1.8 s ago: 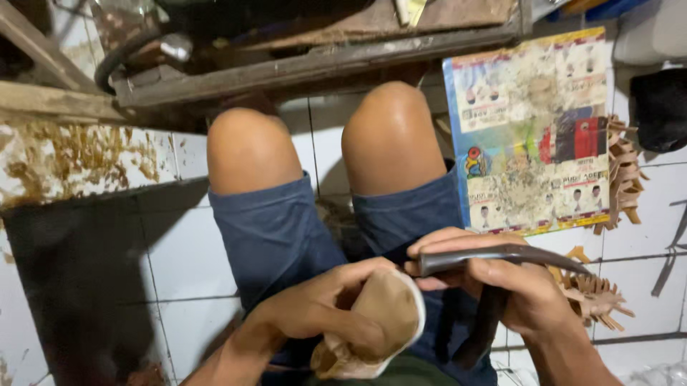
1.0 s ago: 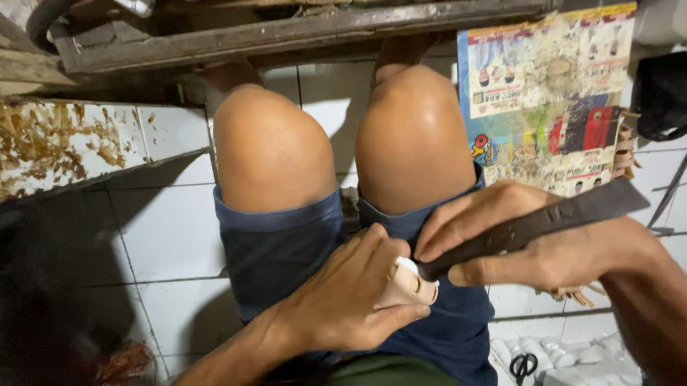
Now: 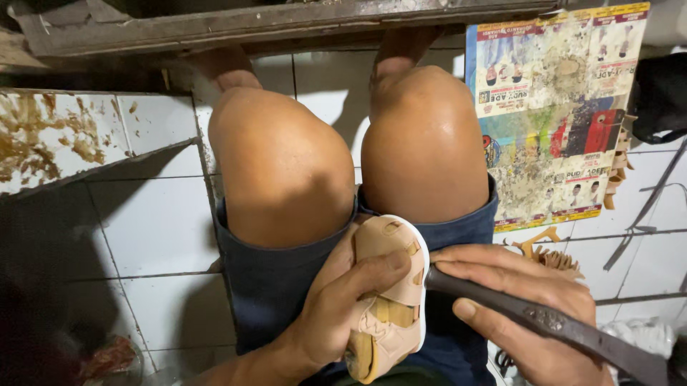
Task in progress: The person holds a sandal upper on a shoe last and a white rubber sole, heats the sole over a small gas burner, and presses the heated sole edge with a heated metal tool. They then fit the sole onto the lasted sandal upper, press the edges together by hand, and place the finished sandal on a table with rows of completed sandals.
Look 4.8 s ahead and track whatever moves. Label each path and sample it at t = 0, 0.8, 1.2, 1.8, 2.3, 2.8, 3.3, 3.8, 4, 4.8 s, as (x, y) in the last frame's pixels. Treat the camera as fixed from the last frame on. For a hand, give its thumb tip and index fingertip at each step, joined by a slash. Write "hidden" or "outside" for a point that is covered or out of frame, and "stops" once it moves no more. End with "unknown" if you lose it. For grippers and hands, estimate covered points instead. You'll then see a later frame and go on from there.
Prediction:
dark metal cobbler's hammer: (542, 318) (523, 318) (517, 346) (520, 305) (531, 301) (534, 297) (536, 273) (556, 293) (562, 277) (587, 243)
beige sandal with white sole on a last: (389, 298) (387, 280) (382, 270) (380, 264) (380, 266) (380, 266) (383, 271) (388, 272) (387, 276) (416, 281)
left hand: (396, 258)/(405, 248) (387, 236)/(397, 219) (385, 232)/(389, 212) (392, 240)/(386, 207) (392, 241)/(386, 213) (399, 245)/(388, 217) (395, 243)/(393, 215) (417, 276)/(401, 239) (416, 276)/(402, 241) (441, 316)/(423, 259)
right hand: (460, 306)/(445, 269) (474, 326)/(439, 297) (447, 321)/(438, 285) (451, 297)/(431, 264) (453, 280)/(438, 247) (449, 268)/(441, 230) (475, 265)/(446, 236) (478, 278)/(454, 241) (484, 279)/(455, 242) (518, 283)/(471, 256)

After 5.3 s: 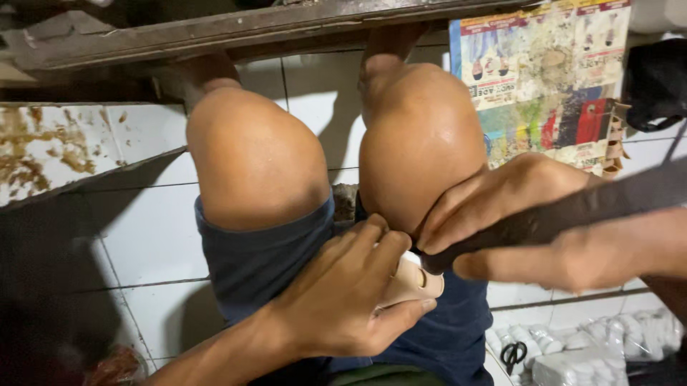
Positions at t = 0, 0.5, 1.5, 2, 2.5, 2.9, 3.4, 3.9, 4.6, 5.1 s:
dark metal cobbler's hammer: (553, 219) (598, 230) (497, 289) (503, 274) (503, 254) (532, 249) (515, 242) (515, 259) (509, 249) (534, 226)
beige sandal with white sole on a last: (411, 283) (386, 342) (322, 202) (326, 206) (337, 215) (354, 234) (354, 255) (353, 261) (352, 257) (365, 267)
left hand: (423, 307)/(405, 255) (361, 363)/(332, 214) (347, 201)/(261, 131) (369, 215)/(277, 145) (381, 245)/(300, 154) (387, 282)/(326, 161) (354, 248)/(361, 184) (355, 248)/(368, 192) (368, 263)/(373, 205) (389, 332)/(390, 204)
right hand: (462, 277)/(432, 257) (592, 221)/(510, 196) (448, 279)/(420, 239) (463, 276)/(421, 246) (469, 266)/(421, 242) (483, 272)/(436, 238) (452, 261)/(417, 233) (445, 281)/(410, 255) (445, 260)/(415, 233) (479, 228)/(442, 210)

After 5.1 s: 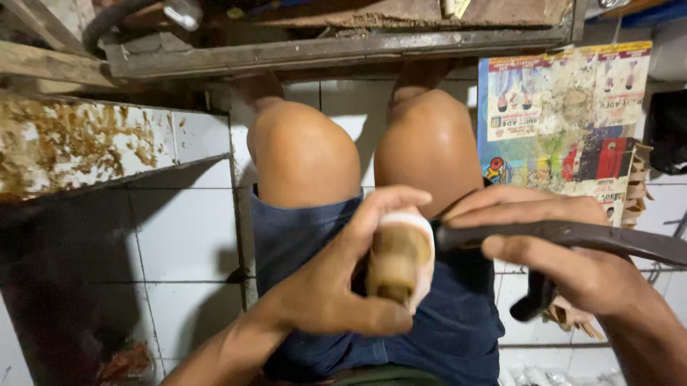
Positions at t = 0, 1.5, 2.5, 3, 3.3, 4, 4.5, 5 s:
dark metal cobbler's hammer: (553, 239) (517, 202) stops
beige sandal with white sole on a last: (400, 261) (468, 310) (455, 317) (531, 275) (515, 207) (504, 264) (497, 297) (478, 301)
left hand: (420, 317)/(425, 209) (507, 380)/(511, 284) (496, 385)/(464, 228) (520, 253)/(511, 197) (513, 241)/(533, 157) (497, 310)/(516, 236) (486, 298)/(526, 232) (501, 340)/(472, 261)
right hand: (502, 239)/(468, 221) (461, 370)/(477, 231) outside/(463, 254) (469, 319)/(519, 356) (526, 221)/(572, 125) (503, 277)/(511, 211) (460, 320)/(496, 252) (456, 301)/(518, 281)

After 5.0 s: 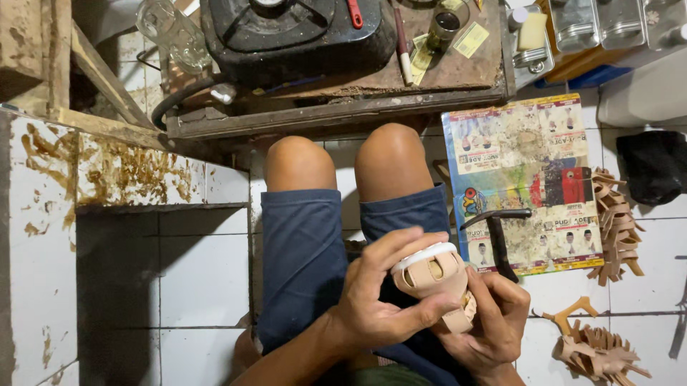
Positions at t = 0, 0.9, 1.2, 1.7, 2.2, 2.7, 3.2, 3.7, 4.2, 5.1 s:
beige sandal with white sole on a last: (436, 283) (420, 275) (431, 286) (457, 289) (426, 323) (416, 313) (444, 264) (577, 221) (575, 221) (519, 173)
left hand: (446, 301)/(409, 231) (423, 273)/(387, 251) (426, 304)/(386, 249) (436, 286)/(425, 231) (414, 289)/(403, 261) (412, 277)/(408, 250) (446, 242)/(431, 208) (500, 228)/(503, 201) (497, 240)/(505, 218) (537, 226)/(490, 136)
right hand: (431, 301)/(474, 272) (410, 302)/(451, 267) (442, 318)/(463, 280) (472, 327)/(487, 284) (441, 290)/(421, 275) (439, 287)/(419, 268) (466, 297)/(470, 242) (555, 215)/(583, 213) (579, 230)/(621, 224) (521, 227)/(523, 200)

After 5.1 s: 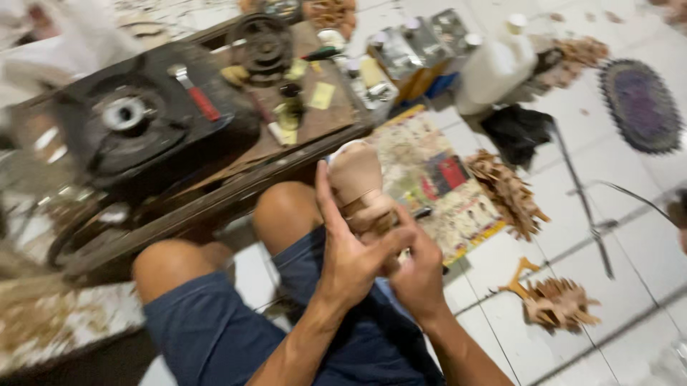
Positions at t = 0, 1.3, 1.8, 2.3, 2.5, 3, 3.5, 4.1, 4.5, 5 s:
beige sandal with white sole on a last: (363, 193) hidden outside stops
beige strap sandal with white sole: hidden outside outside outside outside outside (124, 376) outside outside outside
brown wooden shoe last: hidden outside outside outside outside outside (111, 359) outside outside outside
right hand: (388, 233)/(386, 210) (133, 316)/(128, 307) (246, 207)/(239, 201) (268, 234)/(258, 217) (233, 241)/(224, 221) (211, 281)/(198, 266) outside outside outside outside

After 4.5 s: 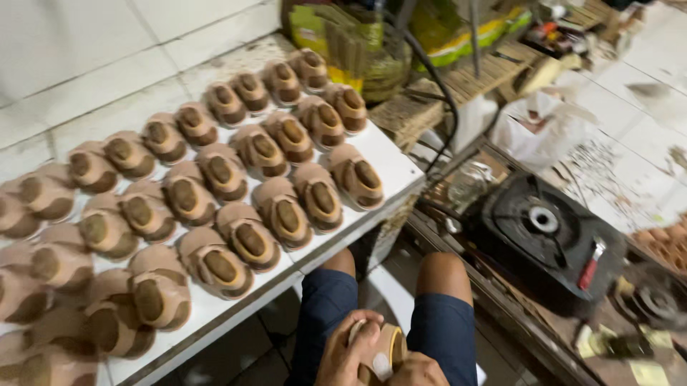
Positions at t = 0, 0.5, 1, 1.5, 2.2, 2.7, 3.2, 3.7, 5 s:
beige strap sandal with white sole: (378, 352) (366, 359) (377, 359) (347, 336) (379, 286) (407, 287) (409, 287) (407, 305) hidden
brown wooden shoe last: (395, 350) (374, 358) (463, 329) (413, 186) (390, 157) stops
left hand: (371, 330)/(379, 328) (368, 352)/(365, 334) (382, 357)/(369, 326) (336, 324)/(338, 300) (365, 255)/(372, 248) (389, 261)/(392, 256) (412, 276)/(405, 271) (349, 260)/(384, 255) (339, 252)/(354, 235)
right hand: (390, 364)/(402, 364) (392, 356)/(406, 338) (550, 322)/(552, 273) (418, 184)/(419, 161) (406, 304)/(403, 276) (416, 279)/(418, 273) (419, 283)/(426, 273) (444, 315)/(423, 296) outside

